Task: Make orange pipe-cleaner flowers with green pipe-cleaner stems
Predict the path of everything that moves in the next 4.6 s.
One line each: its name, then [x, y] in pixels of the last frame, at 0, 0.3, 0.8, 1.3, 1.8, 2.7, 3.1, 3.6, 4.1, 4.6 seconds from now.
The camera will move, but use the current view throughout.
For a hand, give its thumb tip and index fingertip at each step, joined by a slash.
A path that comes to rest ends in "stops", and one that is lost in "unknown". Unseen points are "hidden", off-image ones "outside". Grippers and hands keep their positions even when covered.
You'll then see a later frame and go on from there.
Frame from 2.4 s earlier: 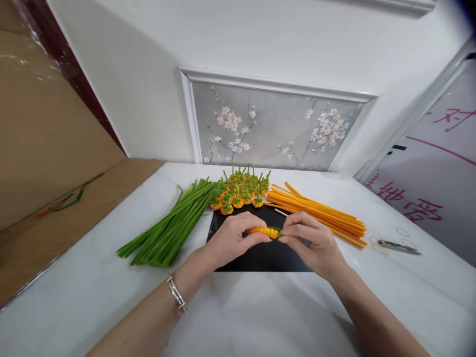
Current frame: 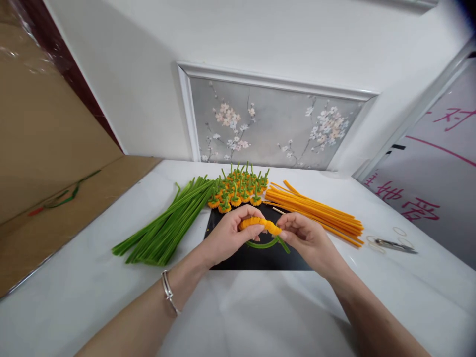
left hand: [267, 228]/[264, 223] [264, 220]/[262, 217] [269, 227]/[265, 221] [267, 228]/[271, 227] [264, 222]/[271, 218] [264, 221]/[264, 220] [264, 229]/[265, 230] [263, 224]/[265, 234] [264, 221]/[260, 227] [259, 211]/[252, 221]
right hand: [279, 232]/[278, 227] [277, 235]/[273, 226] [284, 228]/[281, 227] [282, 232]/[280, 235] [285, 230]/[279, 230] [286, 228]/[276, 226] [286, 227]/[274, 227] [288, 226]/[273, 224] [284, 227]/[274, 224] [279, 230]/[278, 234]

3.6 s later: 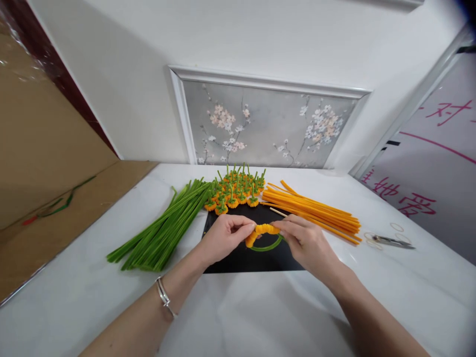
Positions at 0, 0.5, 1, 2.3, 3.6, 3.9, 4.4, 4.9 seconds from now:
orange pipe-cleaner flower with green stem: [263, 230] [261, 228] [254, 225] [253, 240] [253, 231] [257, 234] [253, 223] [254, 226]
left hand: [258, 226]/[261, 236] [260, 223]/[256, 229] [254, 213]/[248, 224] [254, 215]/[259, 234] [253, 217]/[256, 217] [261, 223]/[263, 222] [255, 217]/[258, 211] [259, 219]/[260, 214]
right hand: [284, 227]/[269, 226] [280, 229]/[270, 225] [275, 231]/[275, 236] [267, 233]/[262, 237] [273, 223]/[268, 219] [269, 229]/[263, 230] [273, 227]/[267, 229] [271, 233]/[259, 220]

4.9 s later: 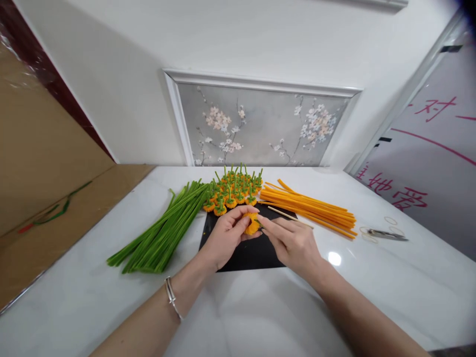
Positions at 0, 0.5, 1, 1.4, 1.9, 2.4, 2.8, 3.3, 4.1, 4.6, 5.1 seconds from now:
orange pipe-cleaner flower with green stem: [252, 225] [255, 228] [263, 224] [264, 225] [265, 232] [272, 233] [273, 233] [257, 236] [249, 230] [256, 244] [246, 217]
left hand: [257, 218]/[257, 213] [257, 220]/[260, 217] [255, 218]/[263, 217] [264, 237]/[264, 216] [268, 256]/[272, 218] [269, 262]/[271, 230] [269, 270]/[275, 236] [252, 214]/[269, 233] [248, 212]/[259, 219] [258, 226]/[264, 217] [244, 211]/[245, 204]
right hand: [269, 231]/[256, 219] [274, 225]/[266, 218] [279, 217]/[274, 216] [277, 221]/[272, 223] [276, 221]/[270, 223] [283, 215]/[278, 214] [284, 213]/[279, 214] [272, 220]/[266, 225] [255, 242]/[252, 217] [266, 229]/[254, 227] [267, 226]/[268, 214]

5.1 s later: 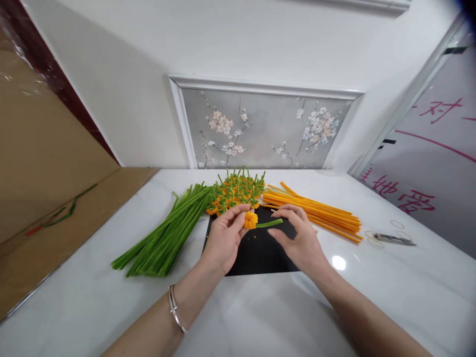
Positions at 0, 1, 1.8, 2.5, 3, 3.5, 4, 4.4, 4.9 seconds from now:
orange pipe-cleaner flower with green stem: [251, 220] [267, 227] [263, 228] [263, 231] [262, 239] [261, 246] [263, 237] [263, 235] [267, 237]
left hand: [249, 214]/[250, 207] [264, 224]/[266, 219] [261, 224]/[263, 217] [265, 226]/[268, 219] [268, 226]/[272, 223] [276, 234]/[280, 234] [275, 244]/[278, 227] [272, 239]/[270, 223] [268, 230]/[270, 226]
right hand: [272, 229]/[273, 217] [272, 227]/[273, 225] [277, 227]/[280, 223] [276, 231]/[269, 226] [272, 240]/[262, 240] [274, 242]/[263, 248] [282, 225]/[274, 219] [282, 225]/[273, 225] [282, 223]/[277, 226]

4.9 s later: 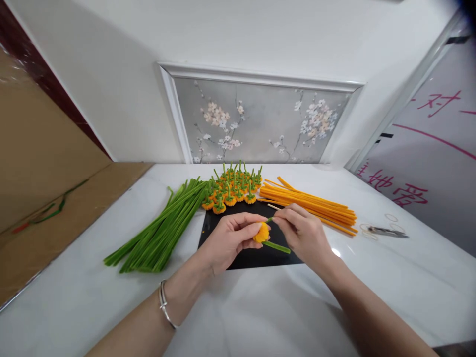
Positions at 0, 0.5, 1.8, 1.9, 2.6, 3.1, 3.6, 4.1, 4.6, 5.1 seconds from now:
left hand: [263, 225]/[265, 221] [257, 217]/[253, 220] [260, 218]/[266, 219] [260, 219]/[267, 220] [259, 218]/[268, 215] [262, 215]/[270, 211] [261, 216]/[269, 211] [259, 214]/[265, 214] [243, 205]/[258, 202] [264, 220]/[263, 215]
right hand: [277, 218]/[272, 221] [267, 235]/[260, 229] [267, 231]/[259, 225] [264, 231]/[259, 225] [272, 228]/[264, 228] [272, 226]/[265, 226] [269, 229]/[265, 226] [272, 232]/[262, 237] [266, 228]/[259, 231] [264, 232]/[260, 234]

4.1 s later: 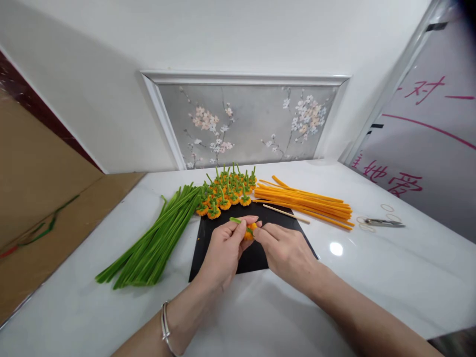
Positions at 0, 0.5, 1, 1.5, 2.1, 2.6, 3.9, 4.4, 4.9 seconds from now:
orange pipe-cleaner flower with green stem: [250, 231] [250, 230] [252, 234] [254, 232] [256, 230] [261, 227] [261, 231] [260, 236] [254, 229]
left hand: [251, 219]/[258, 218] [234, 211]/[250, 207] [257, 225]/[256, 219] [259, 226]/[260, 219] [260, 228]/[265, 219] [264, 240]/[259, 212] [261, 233]/[262, 230] [253, 237]/[266, 233] [256, 228]/[256, 224]
right hand: [267, 236]/[257, 242] [260, 232]/[254, 235] [259, 236]/[255, 238] [265, 231]/[256, 232] [268, 229]/[258, 233] [266, 219]/[266, 227] [264, 221]/[267, 231] [258, 230]/[262, 236] [258, 226]/[260, 223]

